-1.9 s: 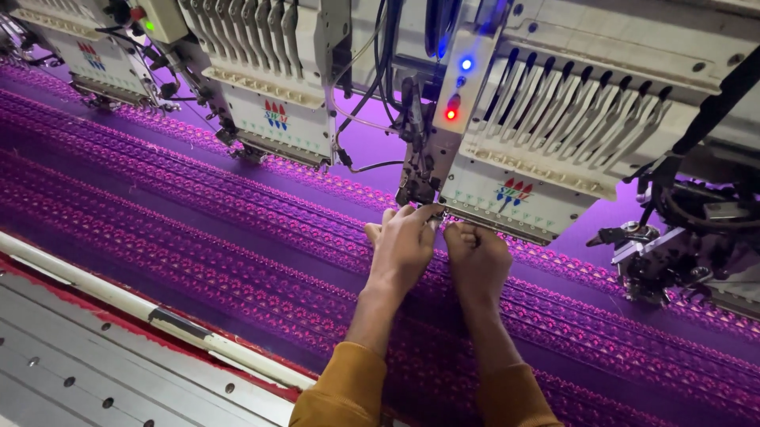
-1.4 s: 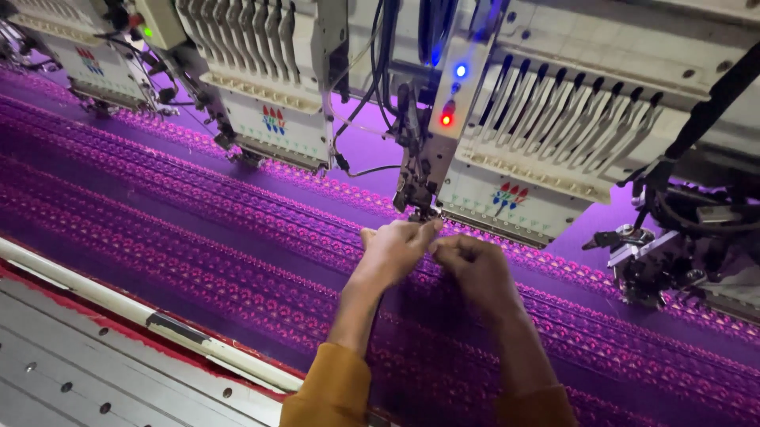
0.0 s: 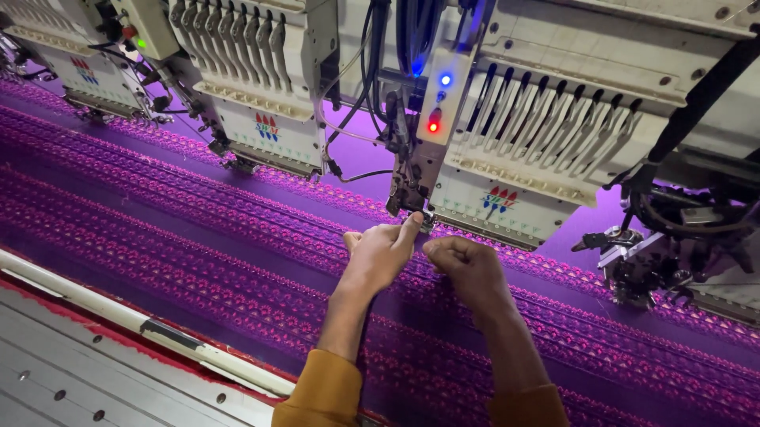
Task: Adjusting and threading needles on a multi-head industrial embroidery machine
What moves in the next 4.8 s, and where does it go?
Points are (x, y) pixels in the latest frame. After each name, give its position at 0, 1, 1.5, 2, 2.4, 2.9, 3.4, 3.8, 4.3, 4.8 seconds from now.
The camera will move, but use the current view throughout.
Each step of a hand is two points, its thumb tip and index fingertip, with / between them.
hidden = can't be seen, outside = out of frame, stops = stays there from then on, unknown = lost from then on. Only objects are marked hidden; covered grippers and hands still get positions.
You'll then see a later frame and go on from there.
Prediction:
thin embroidery thread: (425, 242) (439, 231) stops
left hand: (420, 214)/(412, 256) (424, 240)/(434, 217) stops
right hand: (423, 250)/(420, 245) (442, 238)/(448, 233) (441, 238)/(448, 236) (440, 234)/(449, 236) (440, 235)/(448, 233) (438, 233)/(448, 234) (440, 236)/(448, 233) stops

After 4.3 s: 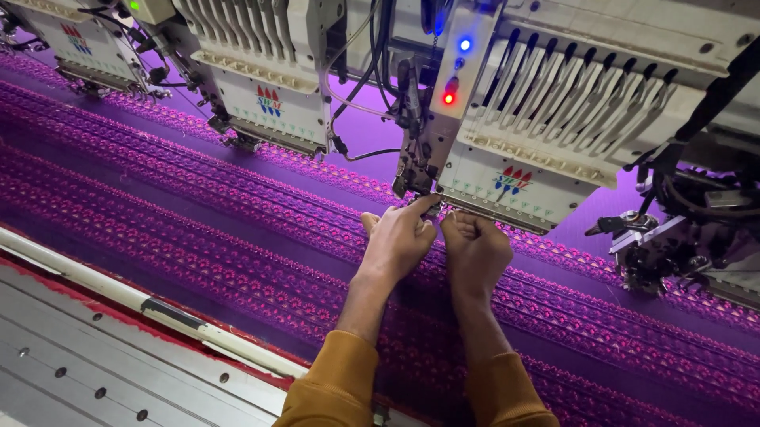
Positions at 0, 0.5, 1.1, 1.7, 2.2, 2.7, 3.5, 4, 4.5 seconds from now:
thin embroidery thread: (446, 211) (447, 210) (446, 208) (437, 214) (431, 215) (426, 216) (447, 220) (436, 219) (452, 230)
left hand: (433, 227)/(442, 202) (436, 226)/(443, 202) (438, 211)/(444, 206) (429, 216)/(423, 216) (380, 198)/(381, 198) (410, 228)/(407, 219) (450, 226)/(453, 240) (430, 234)/(413, 254) (448, 247)/(433, 268)
right hand: (448, 216)/(457, 218) (451, 216)/(457, 222) (451, 216)/(455, 227) (467, 227)/(455, 216) (461, 238)/(453, 217) (454, 232)/(442, 219) (452, 236)/(440, 227) (472, 201)/(459, 197) (462, 204)/(455, 200)

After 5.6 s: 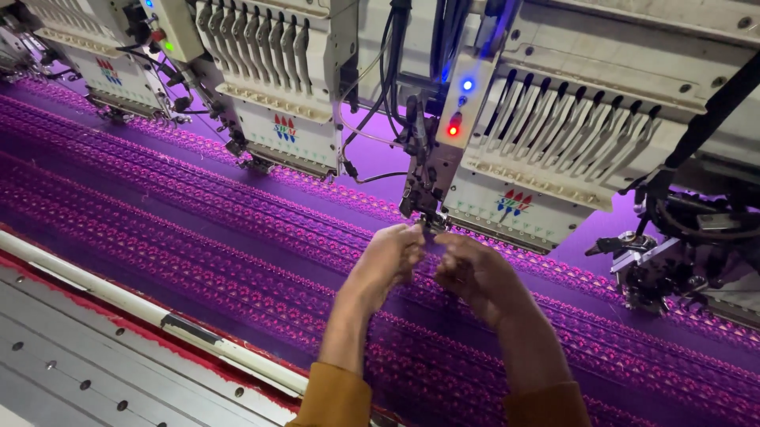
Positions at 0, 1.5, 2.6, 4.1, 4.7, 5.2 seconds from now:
thin embroidery thread: (430, 240) (447, 237) hidden hidden hidden hidden
left hand: (421, 233)/(429, 241) (428, 254)/(436, 255) (498, 327)/(439, 261) outside unknown
right hand: (451, 246)/(438, 236) (470, 217)/(456, 216) (472, 276)/(457, 276) unknown

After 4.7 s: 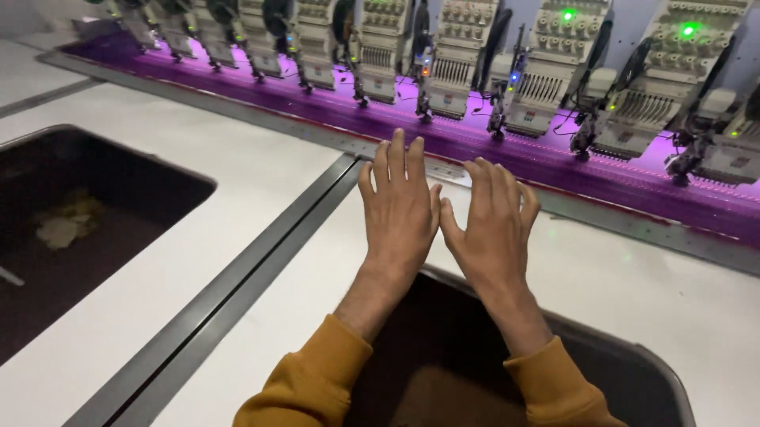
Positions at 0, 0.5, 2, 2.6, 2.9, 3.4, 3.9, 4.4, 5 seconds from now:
left hand: (437, 189)/(417, 141) (388, 253)/(358, 204) (361, 394)/(333, 380) (354, 359)/(340, 348) (360, 319)/(327, 288) (339, 269)/(319, 230) (316, 216)/(311, 186) (357, 194)/(352, 169) (371, 137)/(376, 134)
right hand: (447, 203)/(467, 166) (392, 270)/(419, 224) (371, 406)/(372, 391) (396, 373)/(398, 367) (382, 331)/(395, 311) (355, 280)/(365, 251) (330, 228)/(339, 207) (360, 198)/(367, 181) (378, 140)/(383, 131)

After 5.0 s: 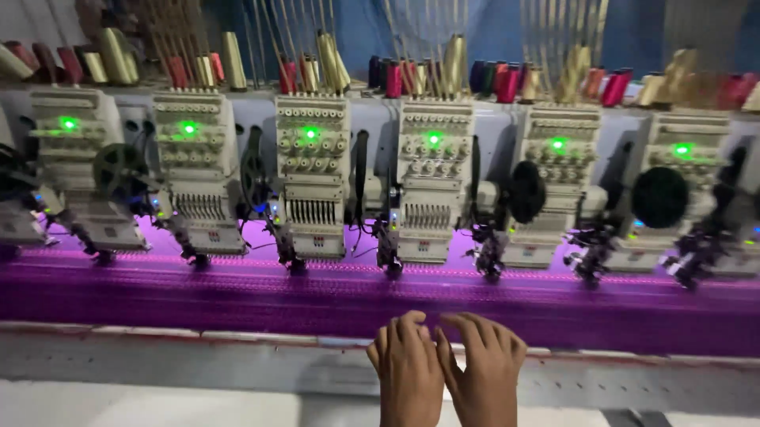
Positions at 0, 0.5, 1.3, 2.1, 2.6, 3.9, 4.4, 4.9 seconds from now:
left hand: (424, 328)/(425, 318) (396, 262)/(395, 253) (386, 270)/(386, 268) (507, 273)/(501, 257) (497, 286)/(493, 274) (211, 329)/(188, 309) (265, 343)/(249, 330) (368, 321)/(356, 311)
right hand: (441, 332)/(444, 317) (398, 247)/(404, 233) (377, 251)/(379, 241) (554, 247)/(556, 240) (513, 289)/(515, 274) (234, 331)/(237, 309) (284, 341)/(281, 333) (379, 322)/(378, 319)

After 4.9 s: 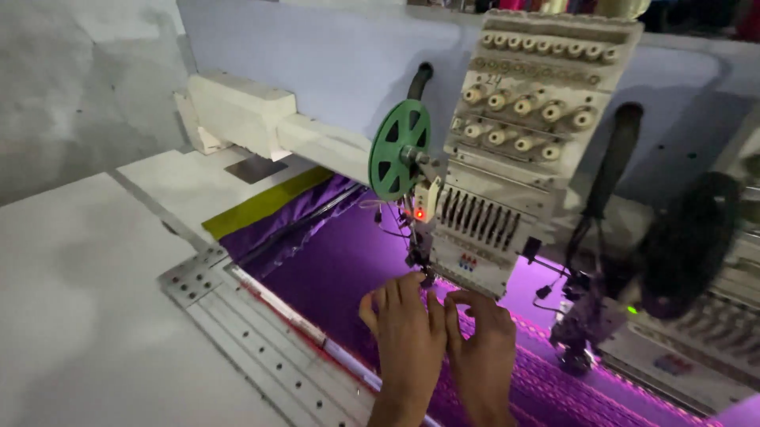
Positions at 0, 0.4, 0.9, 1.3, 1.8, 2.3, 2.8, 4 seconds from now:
thin embroidery thread: hidden hidden (437, 276) (430, 277) (429, 284) (419, 292) (433, 293) (434, 305)
left hand: (434, 296)/(426, 279) (411, 288)/(417, 293) (441, 264)/(435, 260) (426, 262)/(428, 258) (423, 301)/(435, 292) (413, 315)/(416, 311) (436, 317)/(437, 317) (436, 310)/(439, 306)
right hand: (447, 303)/(448, 301) (441, 306)/(441, 301) (444, 307)/(449, 301) (443, 303)/(435, 305) (442, 297)/(433, 293) (433, 272)/(424, 271) (446, 274)/(442, 273) (422, 323)/(426, 312)

